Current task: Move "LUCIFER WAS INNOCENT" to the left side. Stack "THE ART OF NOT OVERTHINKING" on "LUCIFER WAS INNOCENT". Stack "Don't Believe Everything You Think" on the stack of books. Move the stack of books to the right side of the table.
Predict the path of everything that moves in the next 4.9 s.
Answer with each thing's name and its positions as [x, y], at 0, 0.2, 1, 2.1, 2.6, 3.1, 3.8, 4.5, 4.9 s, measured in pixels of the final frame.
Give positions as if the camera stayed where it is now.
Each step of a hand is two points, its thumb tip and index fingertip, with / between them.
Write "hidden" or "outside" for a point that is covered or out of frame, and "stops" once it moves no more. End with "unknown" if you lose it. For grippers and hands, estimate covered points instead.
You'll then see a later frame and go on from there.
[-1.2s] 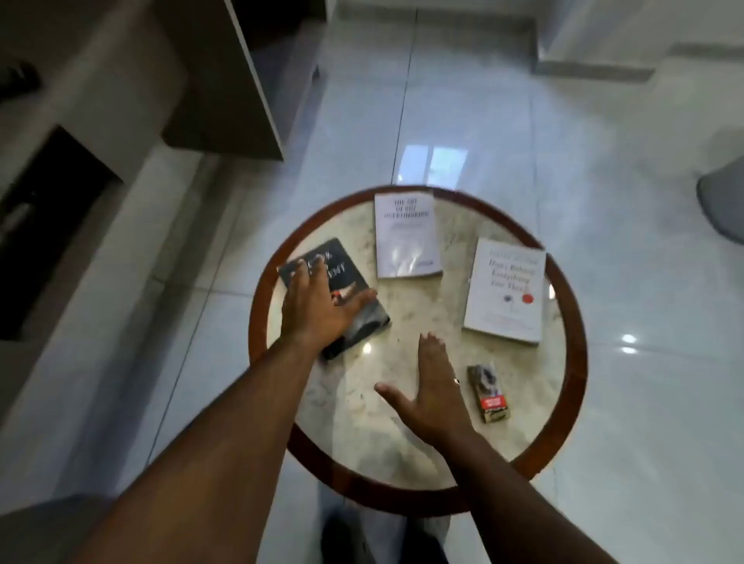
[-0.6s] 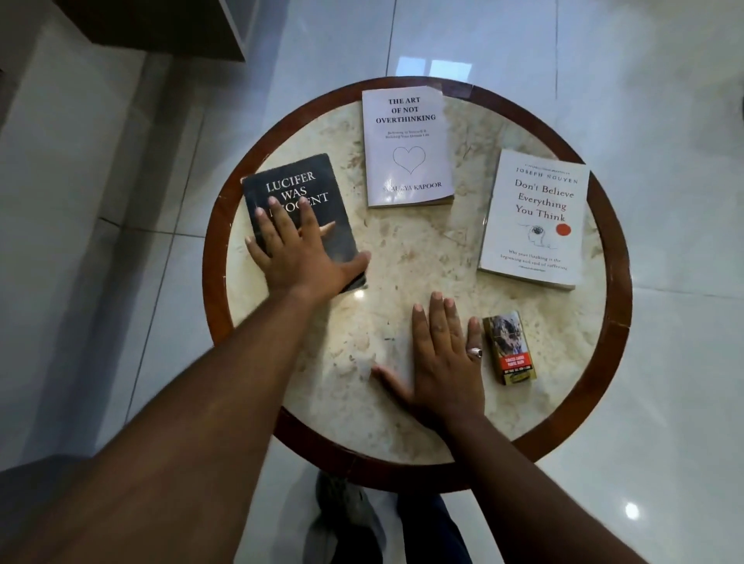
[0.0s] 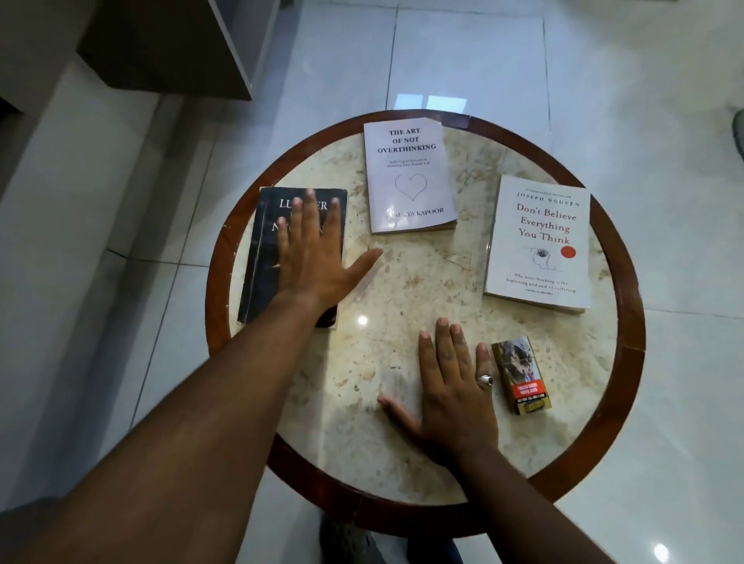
lavender book "The Art of Not Overthinking": [410, 174] [411, 175] [372, 215] [293, 250] [299, 251] [299, 251] [299, 251] hidden hidden
white book "Don't Believe Everything You Think": [538, 243] [538, 243] [538, 243] [538, 243] [538, 243] [486, 207] [305, 199] [294, 247] [338, 257]
left hand: [380, 250]/[333, 198] [449, 201]/[406, 154] [427, 229]/[347, 166] [349, 257]/[300, 217] [595, 249]/[533, 189] [528, 248]/[477, 169] [356, 209]/[254, 167] [292, 223]/[266, 237] [321, 200]/[311, 235]

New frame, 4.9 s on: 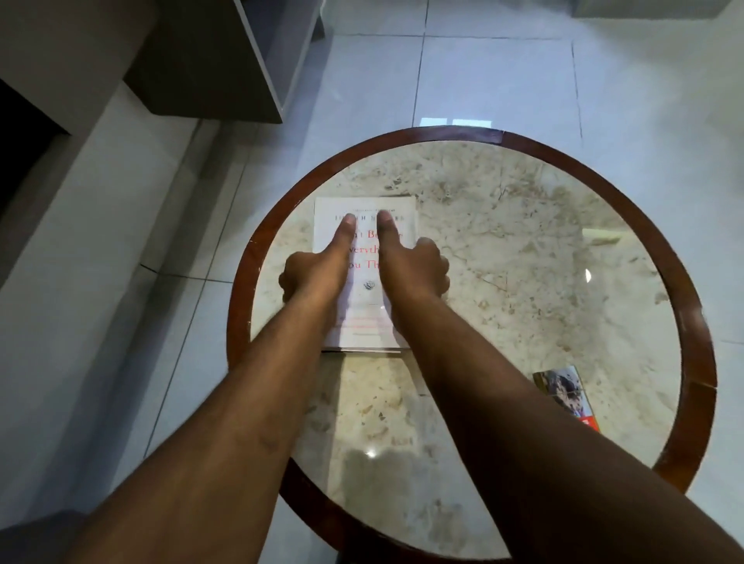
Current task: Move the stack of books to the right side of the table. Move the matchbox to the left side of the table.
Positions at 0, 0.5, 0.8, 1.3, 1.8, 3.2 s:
black book "Lucifer Was Innocent": hidden [483, 168] [486, 137] hidden hidden [577, 260]
lavender book "The Art of Not Overthinking": hidden [482, 186] [481, 156] hidden hidden hidden
white book "Don't Believe Everything You Think": [365, 273] [468, 245] [466, 231] [561, 254] [583, 260] [583, 260]
left hand: [350, 214]/[338, 251] [464, 215]/[422, 196] [447, 178]/[434, 195] [545, 216]/[507, 241] [600, 290]/[511, 260] [338, 312]/[309, 220]
right hand: [387, 206]/[403, 241] [549, 210]/[516, 201] [545, 195]/[509, 212] [616, 203]/[605, 225] [699, 255]/[661, 280] [428, 431]/[482, 365]

